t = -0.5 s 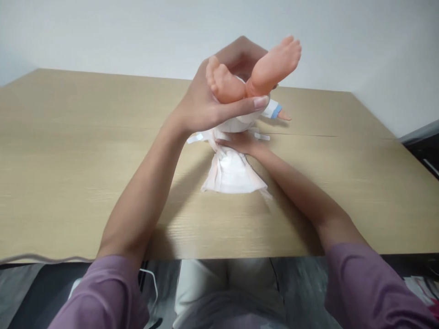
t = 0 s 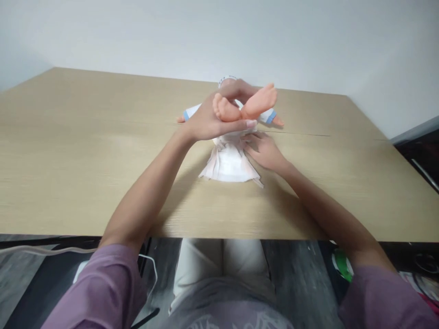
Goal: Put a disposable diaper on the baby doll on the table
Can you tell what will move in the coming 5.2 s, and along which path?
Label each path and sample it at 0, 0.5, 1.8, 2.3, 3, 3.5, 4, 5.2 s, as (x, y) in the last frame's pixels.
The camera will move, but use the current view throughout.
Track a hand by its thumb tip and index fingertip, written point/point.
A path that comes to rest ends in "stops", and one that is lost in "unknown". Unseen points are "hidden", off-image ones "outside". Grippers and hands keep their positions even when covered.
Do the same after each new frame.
baby doll in white outfit: (233, 114) (234, 125) (231, 144) stops
white disposable diaper: (230, 159) (232, 164) (230, 160) (231, 123) (231, 141) (234, 147) (233, 149) (230, 143)
left hand: (259, 127)/(258, 106) (223, 171)/(230, 146) (217, 176)/(217, 160) (217, 102)/(215, 111) (210, 128)/(208, 123) (250, 127)/(248, 124) (258, 148)/(250, 131) (205, 145)/(198, 141)
right hand: (242, 142)/(240, 137) (254, 160)/(242, 146) (243, 175)/(237, 161) (244, 103)/(249, 116) (253, 132)/(256, 133) (262, 152)/(270, 151) (268, 139)/(272, 146) (249, 130)/(238, 122)

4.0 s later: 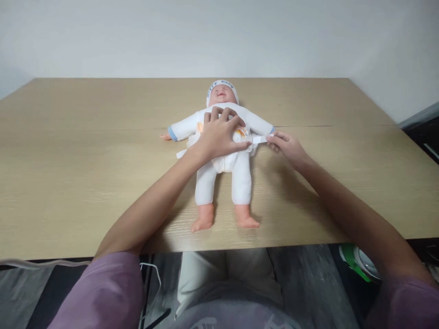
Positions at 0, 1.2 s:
left hand: (253, 148)/(243, 130) (196, 149)/(188, 145)
right hand: (263, 137)/(269, 144) (239, 131)/(227, 123)

